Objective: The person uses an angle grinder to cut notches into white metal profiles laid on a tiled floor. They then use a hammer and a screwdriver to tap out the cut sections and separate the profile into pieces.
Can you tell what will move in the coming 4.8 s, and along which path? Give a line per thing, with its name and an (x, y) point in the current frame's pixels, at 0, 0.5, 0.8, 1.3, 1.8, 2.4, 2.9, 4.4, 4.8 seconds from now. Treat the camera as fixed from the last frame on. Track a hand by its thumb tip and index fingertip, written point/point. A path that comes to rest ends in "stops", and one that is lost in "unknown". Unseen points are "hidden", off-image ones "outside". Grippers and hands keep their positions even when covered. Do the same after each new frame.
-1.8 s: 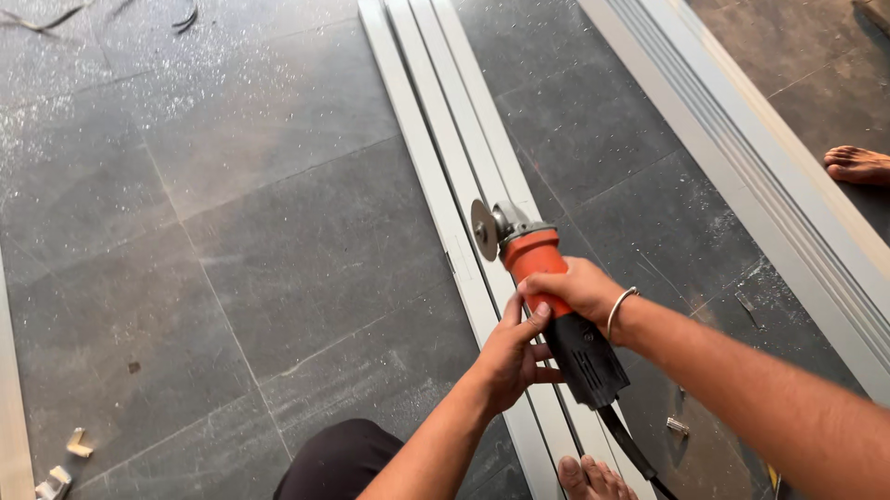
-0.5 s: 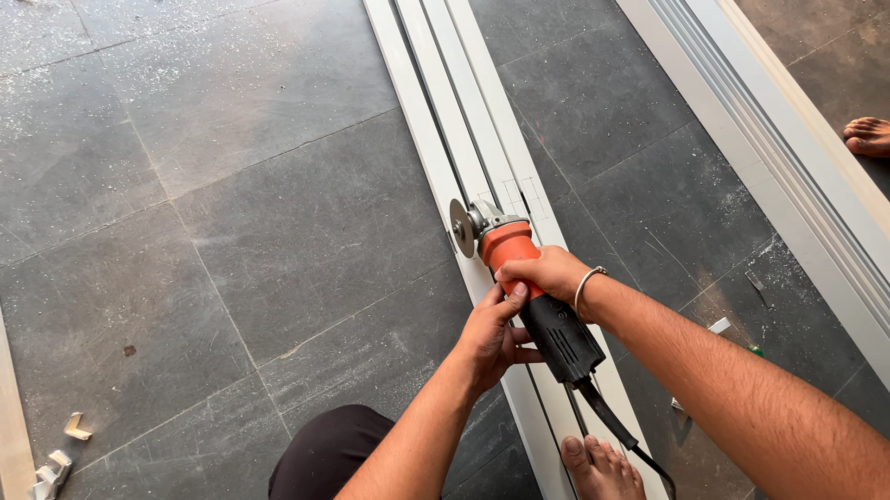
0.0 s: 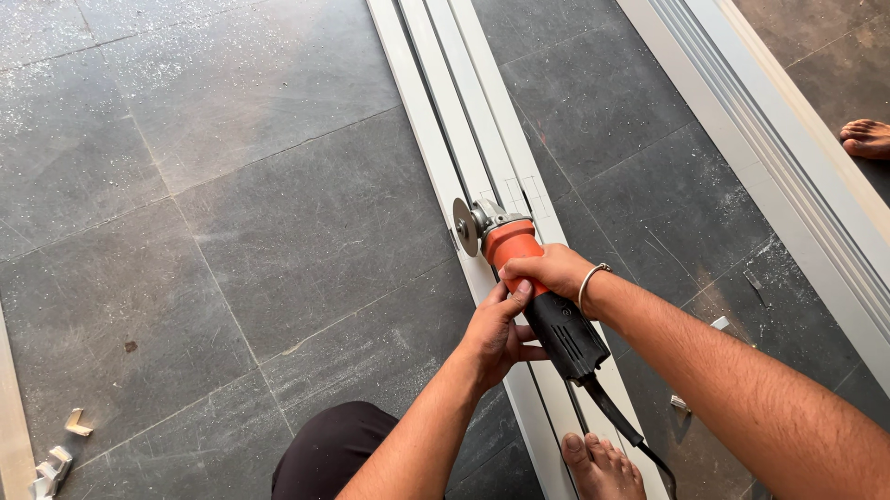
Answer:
orange and black angle grinder: (530, 281) (529, 281) (528, 281) (539, 280) (527, 282) (524, 281) (523, 276) (517, 265) (519, 269)
left hand: (526, 278)/(533, 273) (525, 278)/(531, 273) (525, 278)/(529, 272) (536, 278)/(536, 268) (524, 278)/(527, 271) (522, 279)/(526, 272) (522, 274)/(524, 269) (517, 257)/(519, 254) (518, 261)/(520, 258)
right hand: (501, 274)/(506, 279) (497, 274)/(503, 280) (492, 272)/(499, 278) (504, 270)/(508, 275) (493, 272)/(500, 277) (489, 275)/(496, 280) (482, 269)/(490, 275) (471, 257)/(483, 263) (474, 259)/(485, 265)

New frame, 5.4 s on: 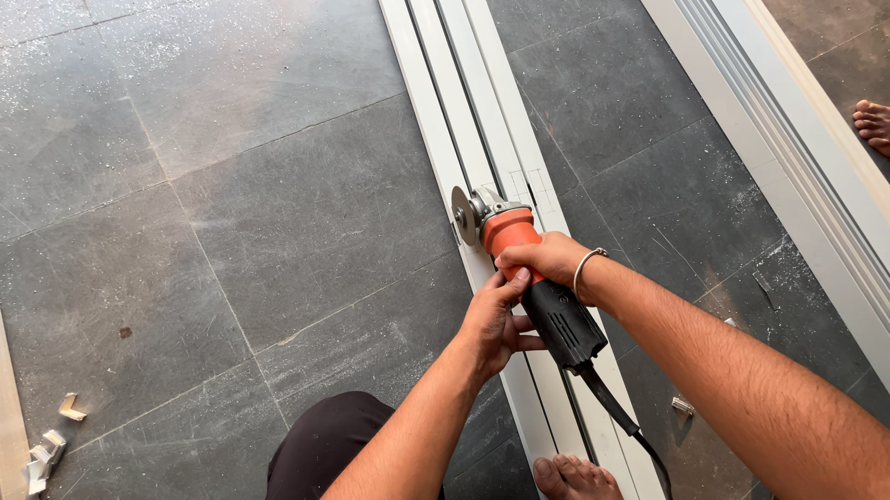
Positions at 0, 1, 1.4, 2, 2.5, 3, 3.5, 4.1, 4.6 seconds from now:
orange and black angle grinder: (528, 271) (535, 282) (536, 286) (558, 278) (549, 274) (548, 274) (548, 273) (544, 267) (543, 262)
left hand: (528, 265)/(529, 259) (533, 278)/(535, 275) (534, 284)/(537, 278) (556, 275)/(556, 267) (546, 269)/(546, 263) (545, 270)/(546, 266) (543, 268)/(545, 264) (540, 263)/(540, 258) (538, 257)/(536, 252)
right hand: (486, 261)/(494, 267) (497, 273)/(505, 280) (498, 276)/(505, 284) (519, 263)/(524, 271) (505, 261)/(515, 267) (508, 263)/(515, 268) (506, 261)/(514, 268) (500, 256)/(507, 262) (495, 250)/(503, 256)

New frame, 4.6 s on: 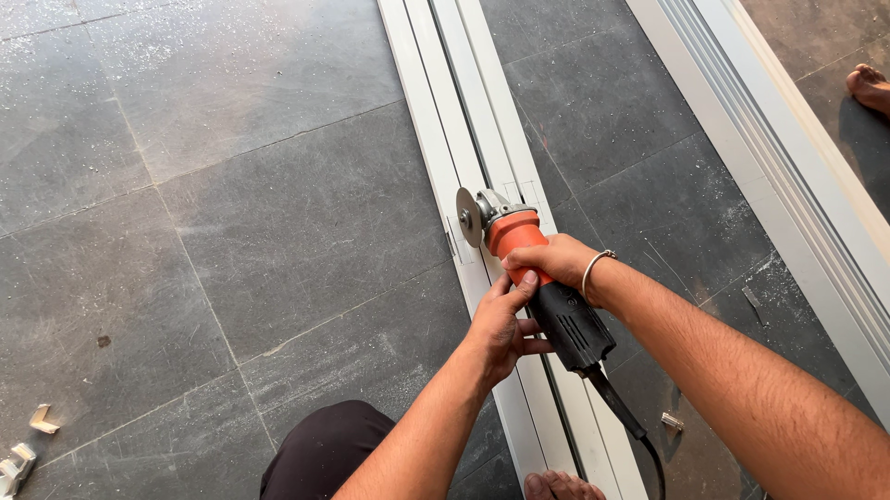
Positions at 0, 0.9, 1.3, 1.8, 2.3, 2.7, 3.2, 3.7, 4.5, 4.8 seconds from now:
orange and black angle grinder: (537, 274) (534, 267) (534, 268) (534, 272) (536, 276) (536, 283) (541, 290) (542, 296) (582, 279) (574, 261)
left hand: (532, 269)/(530, 263) (529, 263)/(524, 257) (530, 264)/(529, 260) (530, 267)/(531, 264) (531, 273)/(529, 268) (533, 280)/(532, 276) (537, 289)/(534, 284) (539, 294)/(534, 288) (585, 289)/(568, 263) (576, 272)/(555, 247)
right hand: (490, 262)/(497, 268) (489, 257)/(497, 260) (488, 259)/(496, 263) (492, 263)/(497, 267) (492, 267)/(499, 271) (494, 273)/(501, 278) (501, 280)/(508, 286) (502, 285)/(509, 291) (552, 262)/(552, 267) (539, 246)/(542, 250)

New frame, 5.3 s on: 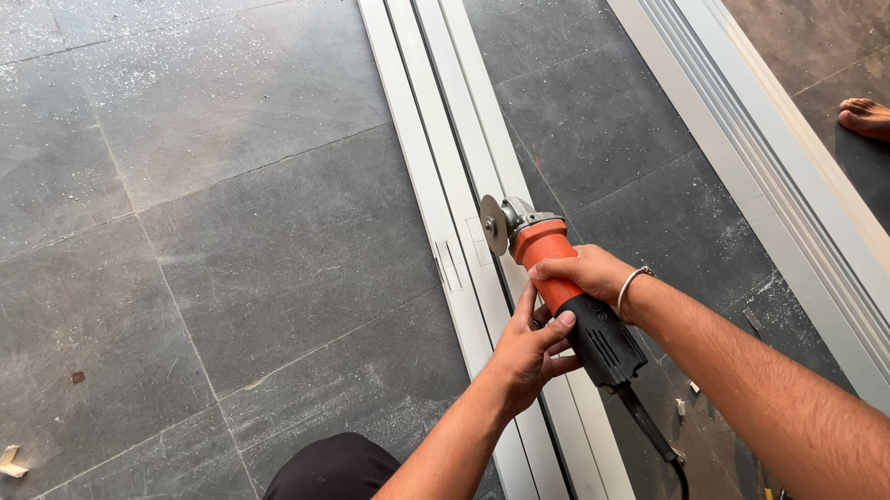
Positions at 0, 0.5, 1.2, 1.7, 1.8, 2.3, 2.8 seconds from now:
left hand: (573, 312)/(536, 273) (572, 314)/(537, 277) (572, 315)/(535, 277) (569, 310)/(534, 275) (569, 309)/(534, 274) (564, 303)/(529, 271) (560, 298)/(524, 269)
right hand: (524, 271)/(529, 274) (521, 274)/(526, 278) (520, 274)/(527, 279) (517, 272)/(524, 277) (515, 271)/(522, 276) (511, 265)/(521, 269) (507, 259)/(517, 262)

